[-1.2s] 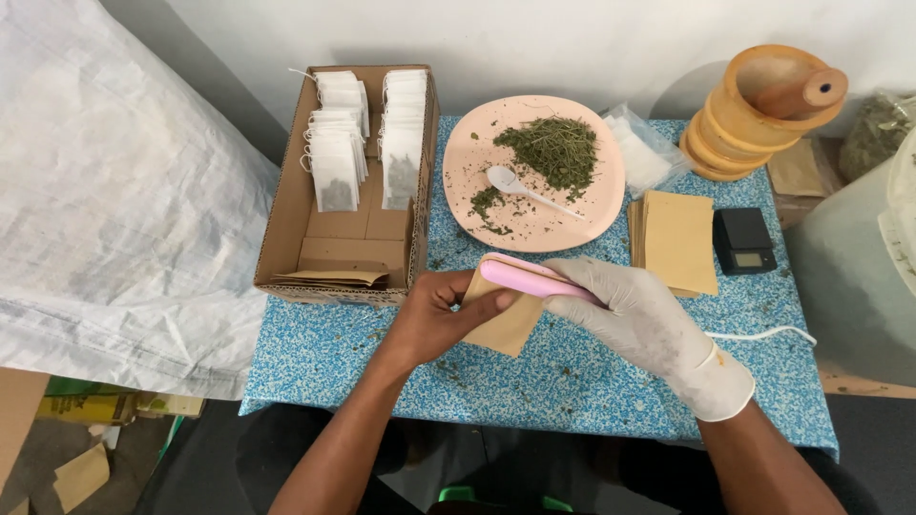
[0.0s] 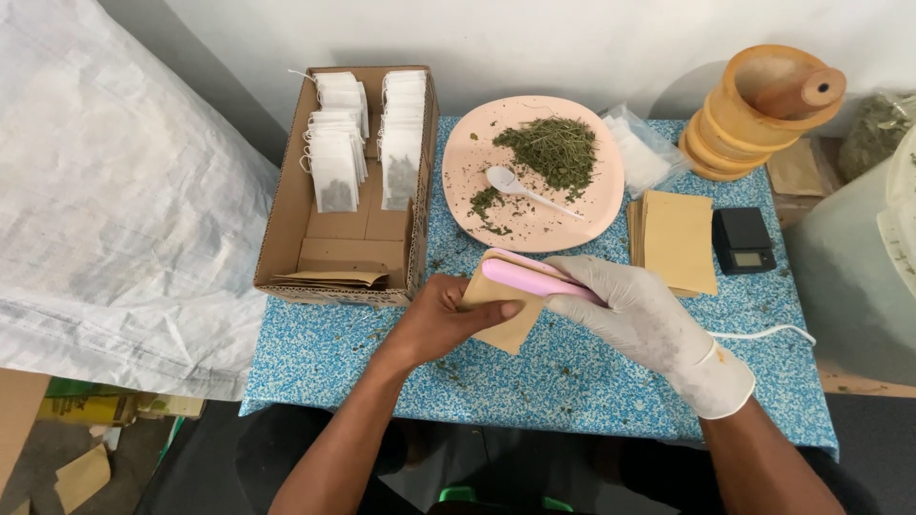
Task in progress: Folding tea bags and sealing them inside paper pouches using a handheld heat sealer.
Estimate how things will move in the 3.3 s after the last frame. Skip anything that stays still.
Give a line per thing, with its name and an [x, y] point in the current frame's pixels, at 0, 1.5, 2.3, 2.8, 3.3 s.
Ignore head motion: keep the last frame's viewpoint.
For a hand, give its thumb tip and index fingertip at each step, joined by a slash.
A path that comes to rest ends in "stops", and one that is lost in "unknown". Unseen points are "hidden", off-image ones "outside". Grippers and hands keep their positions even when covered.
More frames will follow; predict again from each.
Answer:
left hand: [512, 311]/[516, 311] [497, 299]/[493, 325] stops

